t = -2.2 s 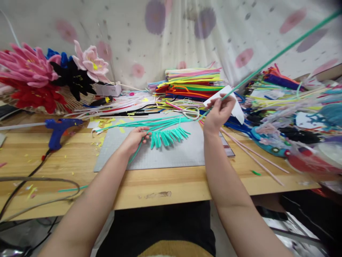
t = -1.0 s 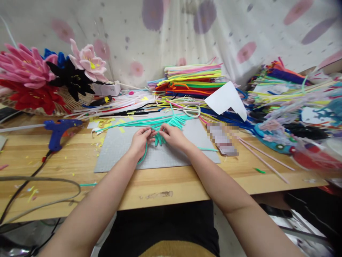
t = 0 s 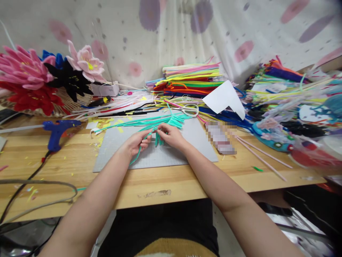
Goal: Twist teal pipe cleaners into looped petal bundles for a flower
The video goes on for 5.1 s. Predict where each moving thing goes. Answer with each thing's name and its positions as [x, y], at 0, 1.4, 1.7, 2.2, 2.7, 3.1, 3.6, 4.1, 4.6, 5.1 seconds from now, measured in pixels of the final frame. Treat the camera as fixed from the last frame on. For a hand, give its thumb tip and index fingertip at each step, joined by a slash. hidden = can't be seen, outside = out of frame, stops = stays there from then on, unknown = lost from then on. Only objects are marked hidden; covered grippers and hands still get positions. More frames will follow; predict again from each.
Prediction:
teal looped pipe cleaner petal bundle: [167, 124] [160, 118] [166, 118] [165, 121] [168, 117] [169, 107] [137, 107] [144, 120] stops
long teal pipe cleaner: [174, 141] hidden hidden hidden hidden [175, 139] [181, 154] [172, 141] stops
left hand: [152, 130]/[153, 133] [154, 131]/[152, 128] [154, 130]/[153, 127] [153, 129]/[152, 128] [157, 132]/[155, 130] [152, 128]/[151, 129] [152, 126]/[149, 126] [156, 131]/[150, 130] [154, 135]/[153, 136] [155, 133]/[152, 135]
right hand: [158, 131]/[157, 133] [155, 131]/[155, 134] [155, 130]/[156, 134] [153, 125]/[156, 129] [157, 125]/[158, 126] [154, 125]/[156, 126] [146, 126]/[156, 124] [154, 131]/[158, 126] stops

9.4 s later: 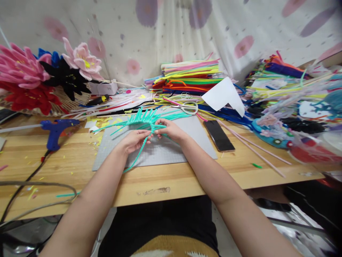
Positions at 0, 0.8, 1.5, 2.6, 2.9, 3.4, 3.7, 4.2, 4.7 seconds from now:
teal looped pipe cleaner petal bundle: [143, 119] [141, 122] [140, 121] [126, 120] [127, 120] [127, 119] [126, 120] [128, 121] [129, 121]
long teal pipe cleaner: hidden hidden hidden [178, 135] [179, 135] [169, 130] [169, 147] [139, 145] [147, 128]
left hand: [150, 133]/[151, 133] [151, 138]/[151, 137] [154, 135]/[153, 135] [144, 125]/[140, 128] [146, 125]/[142, 128] [146, 125]/[142, 128] [144, 123]/[141, 126] [147, 124]/[144, 127] [150, 127]/[145, 124]
right hand: [155, 133]/[157, 126] [155, 136]/[155, 129] [155, 133]/[156, 126] [159, 127]/[157, 128] [160, 127]/[158, 128] [158, 126]/[161, 129] [157, 125]/[161, 129] [158, 124]/[159, 125] [160, 124]/[160, 124]

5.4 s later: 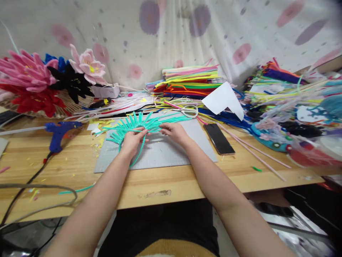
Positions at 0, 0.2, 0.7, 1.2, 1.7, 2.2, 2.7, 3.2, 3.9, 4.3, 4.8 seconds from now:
teal looped pipe cleaner petal bundle: [133, 125] [133, 124] [132, 124] [138, 126] [140, 125] [140, 124] [141, 123] [140, 123] [145, 121] [144, 121] [134, 124]
left hand: [148, 130]/[145, 129] [149, 130]/[146, 129] [149, 130]/[146, 128] [155, 132]/[151, 131] [155, 133]/[150, 131] [154, 133]/[145, 129] [151, 131]/[138, 126] [147, 129]/[147, 127] [151, 126]/[148, 129] [147, 125]/[144, 128] [147, 125]/[143, 127]
right hand: [160, 131]/[158, 128] [160, 131]/[159, 131] [161, 131]/[162, 132] [155, 136]/[158, 127] [156, 136]/[158, 128] [152, 136]/[155, 128] [152, 133]/[157, 126] [151, 131]/[157, 124] [160, 124]/[156, 122] [149, 131]/[152, 131] [151, 136]/[154, 138]

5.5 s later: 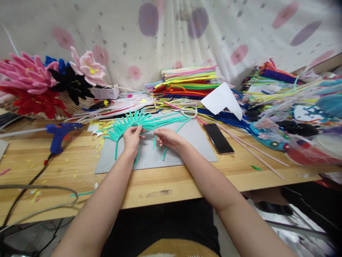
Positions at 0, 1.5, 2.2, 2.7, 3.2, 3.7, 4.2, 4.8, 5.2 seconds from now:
teal looped pipe cleaner petal bundle: [128, 124] [141, 127] [142, 126] [145, 125] [148, 121] [149, 121] [140, 120] [137, 123] [132, 124]
left hand: [143, 125]/[140, 127] [155, 138]/[152, 133] [150, 131]/[149, 137] [150, 131]/[152, 135] unknown
right hand: [152, 131]/[154, 135] [152, 134]/[154, 133] [151, 133]/[153, 133] [151, 133]/[153, 133] [149, 130]/[151, 129] [147, 129]/[150, 125] [150, 118]/[150, 125] [155, 132]/[155, 136] [155, 130]/[157, 131]

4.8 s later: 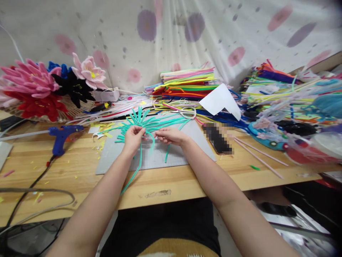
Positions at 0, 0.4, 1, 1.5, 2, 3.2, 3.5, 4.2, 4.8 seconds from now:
teal looped pipe cleaner petal bundle: [136, 124] [132, 126] [126, 129] [129, 129] [130, 129] [134, 128] [131, 126] stops
long teal pipe cleaner: [152, 139] [151, 139] [146, 142] [152, 143] [156, 146] hidden hidden hidden hidden
right hand: [154, 133]/[154, 138] [154, 132]/[156, 133] [151, 140]/[150, 137] [154, 139]/[155, 140] [155, 141]/[155, 140] [158, 138]/[159, 135] [153, 136]/[157, 135] [156, 131]/[159, 131] [154, 135]/[156, 132]

